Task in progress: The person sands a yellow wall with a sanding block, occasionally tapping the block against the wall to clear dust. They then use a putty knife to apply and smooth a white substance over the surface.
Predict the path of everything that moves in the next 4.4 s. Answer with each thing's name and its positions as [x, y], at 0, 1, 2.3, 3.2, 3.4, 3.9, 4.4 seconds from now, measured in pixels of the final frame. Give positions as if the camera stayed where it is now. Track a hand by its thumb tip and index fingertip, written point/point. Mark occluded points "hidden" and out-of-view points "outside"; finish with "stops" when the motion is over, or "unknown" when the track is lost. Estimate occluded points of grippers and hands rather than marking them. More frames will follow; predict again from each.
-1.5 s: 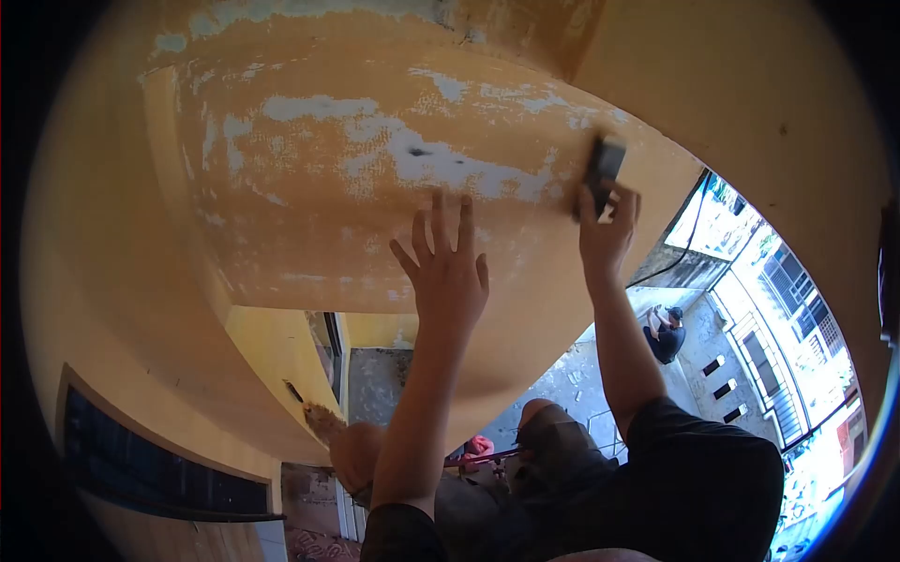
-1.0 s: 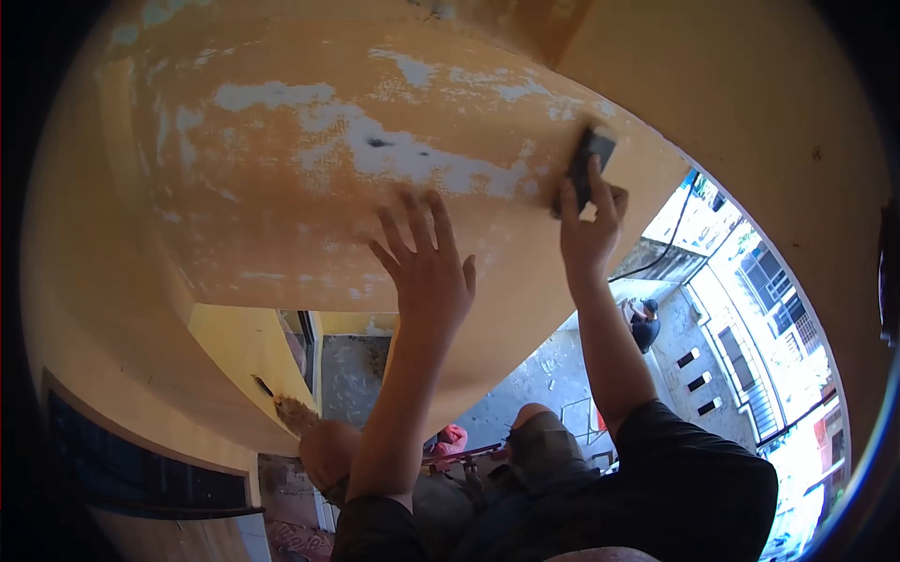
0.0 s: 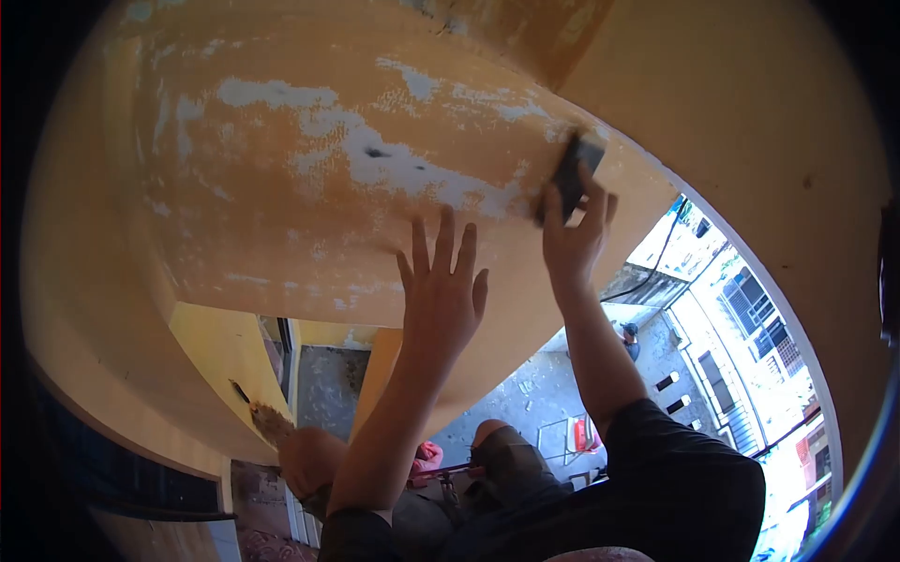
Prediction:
dark sanding block: [571, 176] [566, 184] [556, 202] [573, 170] [571, 170] [554, 196] [560, 186]
left hand: [481, 275]/[471, 224] [423, 253]/[414, 192] [419, 256]/[414, 190] [424, 255]/[414, 189] [422, 255]/[413, 189] [403, 255]/[407, 187] [413, 258]/[414, 189]
right hand: [553, 192]/[581, 169] [545, 197]/[578, 177] [535, 215]/[566, 192] [552, 185]/[585, 167] [550, 184]/[582, 166] [538, 202]/[569, 182] [540, 201]/[570, 179]

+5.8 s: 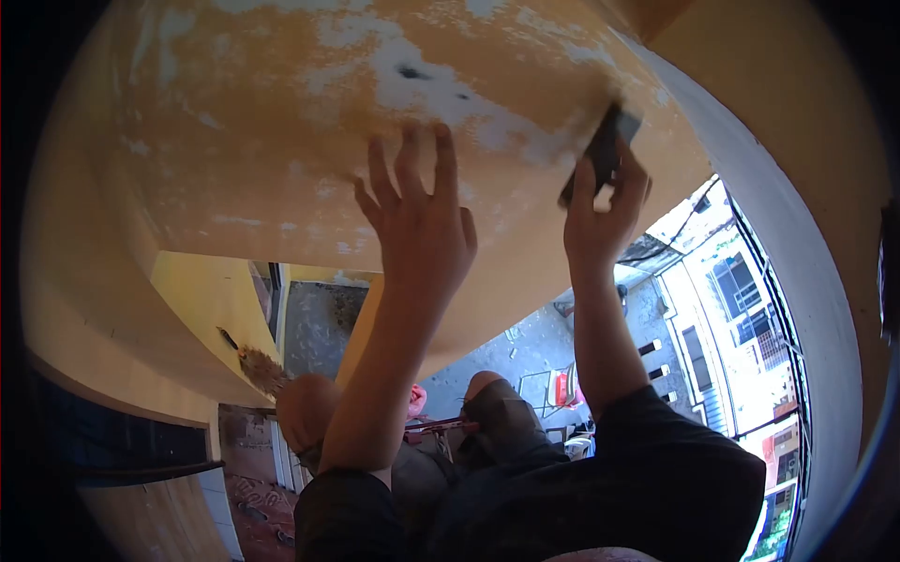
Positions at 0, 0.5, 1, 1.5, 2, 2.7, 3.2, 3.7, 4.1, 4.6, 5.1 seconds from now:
dark sanding block: [602, 153] [438, 345] [405, 411] hidden hidden hidden [384, 390] [414, 377] [439, 362] [473, 358] [536, 323]
left hand: [440, 207]/[444, 128] [402, 192]/[408, 136] [291, 169]/[264, 128] [454, 276]/[445, 261] [449, 334]/[440, 316] [445, 305]/[438, 299] [442, 294]/[429, 295] [449, 293]/[429, 293] [430, 294]/[401, 295] [429, 296]/[402, 308] [430, 289]/[407, 283]
right hand: [585, 164]/[619, 144] [437, 367]/[441, 336] [403, 421]/[398, 399] [396, 420]/[397, 394] [388, 423]/[392, 395] [398, 414]/[398, 397] [392, 423]/[389, 396] [413, 388]/[421, 371] [436, 372]/[446, 357] [472, 361]/[481, 351] [559, 289]/[553, 288]

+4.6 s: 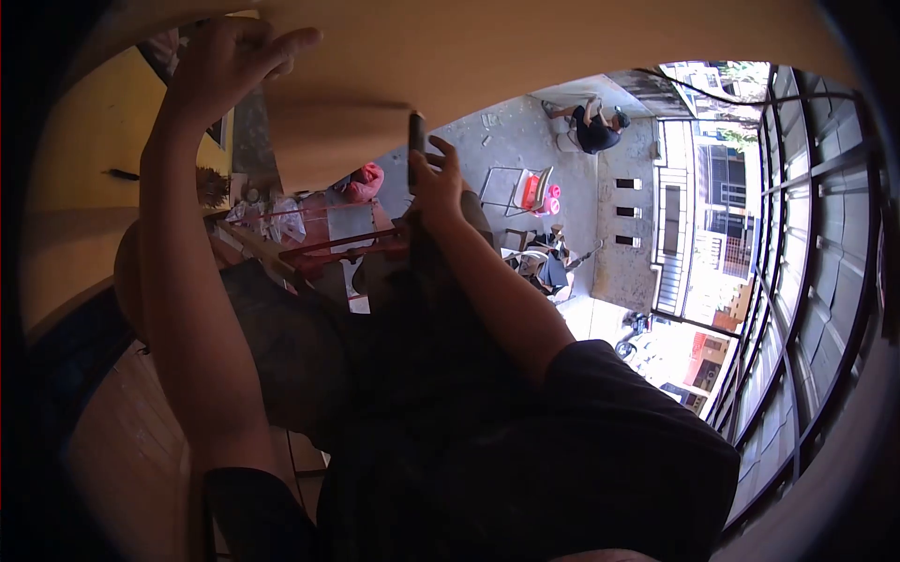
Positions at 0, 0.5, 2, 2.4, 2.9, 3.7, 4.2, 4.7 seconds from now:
dark sanding block: [416, 149] [523, 114] [590, 134] [673, 119] hidden hidden hidden hidden
left hand: [315, 41]/[271, 70] [320, 28]/[289, 27] [322, 30]/[286, 39] outside unknown
right hand: [413, 154]/[431, 139] [570, 78]/[560, 74] [597, 130]/[603, 133] [664, 132]/[687, 126] unknown

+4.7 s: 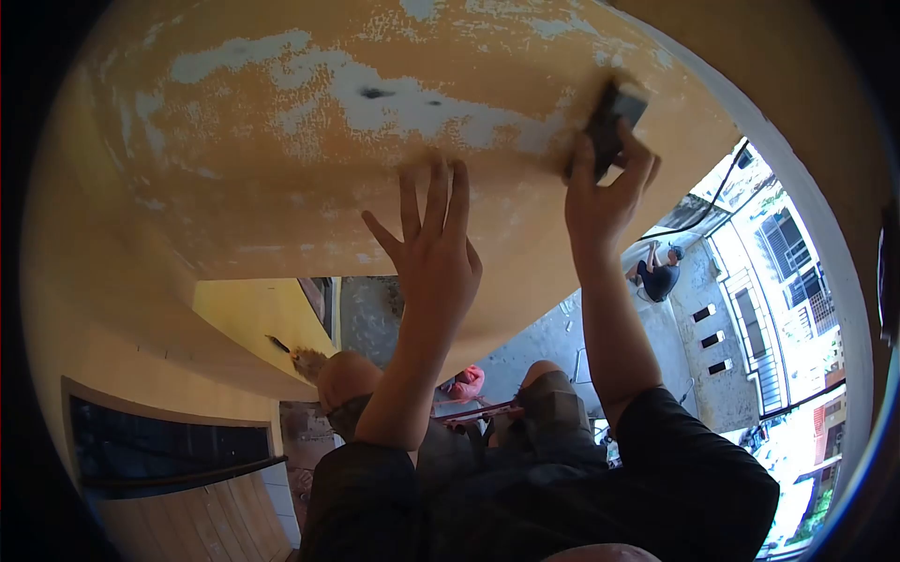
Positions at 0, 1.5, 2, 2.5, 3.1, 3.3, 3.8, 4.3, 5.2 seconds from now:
dark sanding block: [609, 128] [625, 112] [601, 148] [610, 134] [611, 128] [610, 128] [634, 100] [613, 126] [625, 90]
right hand: [584, 135]/[623, 118] [597, 127]/[636, 109] [578, 155]/[615, 139] [585, 149]/[619, 131] [584, 140]/[619, 121] [586, 145]/[622, 126] [610, 112]/[648, 99] [591, 136]/[627, 121] [596, 105]/[633, 89]

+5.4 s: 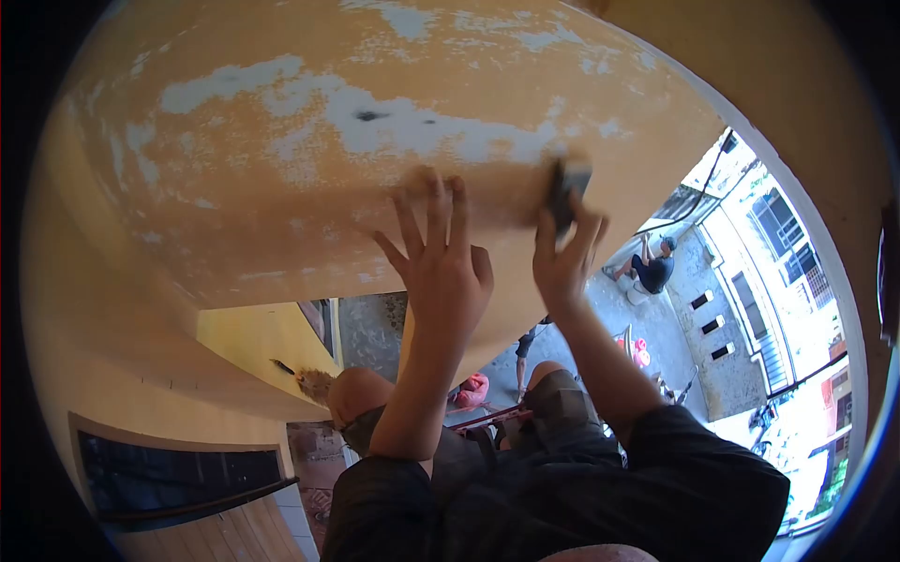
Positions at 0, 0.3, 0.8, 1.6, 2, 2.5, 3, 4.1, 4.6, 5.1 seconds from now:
dark sanding block: [565, 195] [547, 291] [546, 305] [574, 200] [584, 175] [589, 167] [587, 159] [596, 154] [588, 170] [588, 171]
left hand: [459, 247]/[455, 179] [463, 248]/[461, 177] [403, 239]/[434, 191] [485, 263]/[480, 186] stops
right hand: [546, 215]/[573, 191] [538, 309]/[556, 285] [540, 321]/[556, 295] [553, 215]/[586, 185] [559, 189]/[593, 161] [562, 185]/[593, 155] [565, 182]/[594, 152] [575, 173]/[609, 146] [565, 186]/[597, 157] [567, 189]/[593, 160]

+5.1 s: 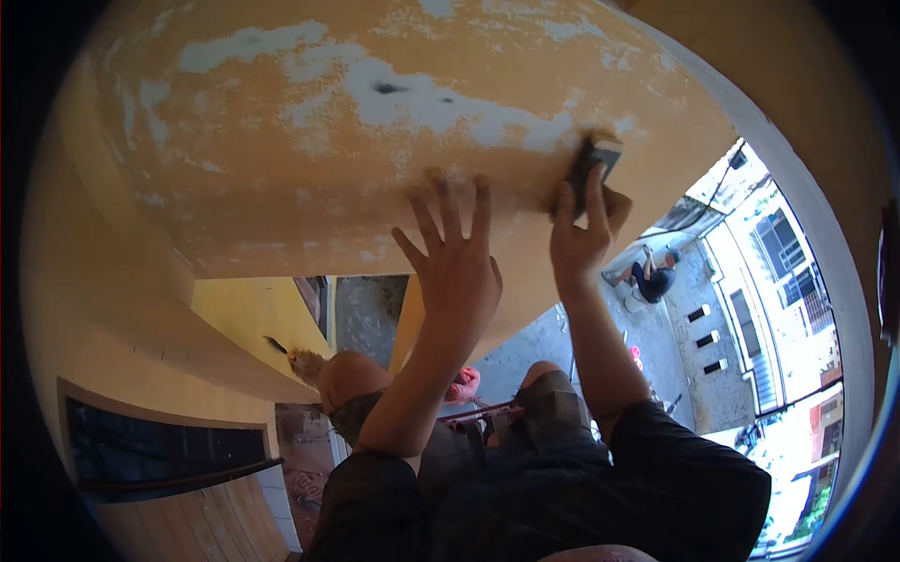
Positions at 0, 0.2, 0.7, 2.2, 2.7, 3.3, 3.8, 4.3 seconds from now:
dark sanding block: [588, 174] [589, 172] [603, 154] [616, 153] [587, 172] [592, 158] stops
right hand: [566, 191]/[593, 164] [564, 192]/[596, 166] [570, 169]/[606, 143] [596, 169]/[634, 141] [568, 177]/[606, 153] [570, 164]/[612, 144] [565, 162]/[626, 144] [570, 165]/[628, 147]

